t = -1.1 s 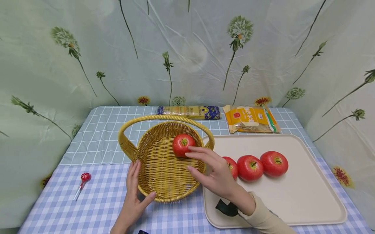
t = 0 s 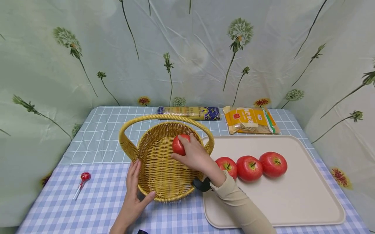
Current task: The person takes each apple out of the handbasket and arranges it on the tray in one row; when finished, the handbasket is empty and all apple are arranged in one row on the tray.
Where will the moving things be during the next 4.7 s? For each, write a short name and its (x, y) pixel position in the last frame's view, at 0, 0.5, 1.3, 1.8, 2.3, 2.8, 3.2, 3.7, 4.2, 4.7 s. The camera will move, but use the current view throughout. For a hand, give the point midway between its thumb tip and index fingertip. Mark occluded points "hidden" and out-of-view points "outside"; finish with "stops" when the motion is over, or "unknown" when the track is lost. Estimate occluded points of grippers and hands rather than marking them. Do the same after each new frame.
red apple: (183, 146) (182, 145) (178, 145) (177, 144) (176, 144) (175, 144) (171, 144) (171, 148) (176, 156) (192, 162)
right hand: (173, 146) (173, 147) (171, 145) (169, 144) (168, 144) (167, 144) (163, 144) (164, 150) (170, 160) (187, 168)

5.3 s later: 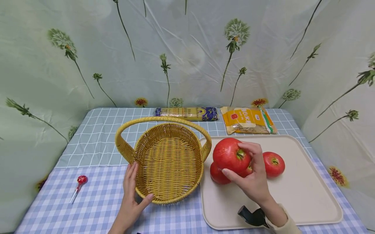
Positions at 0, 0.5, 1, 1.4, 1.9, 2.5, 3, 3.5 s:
red apple: (231, 156) (261, 148) (289, 144) (296, 148) (297, 153) (294, 156) stops
right hand: (231, 158) (264, 148) (293, 143) (301, 145) (301, 147) (297, 151) (295, 153) (292, 154)

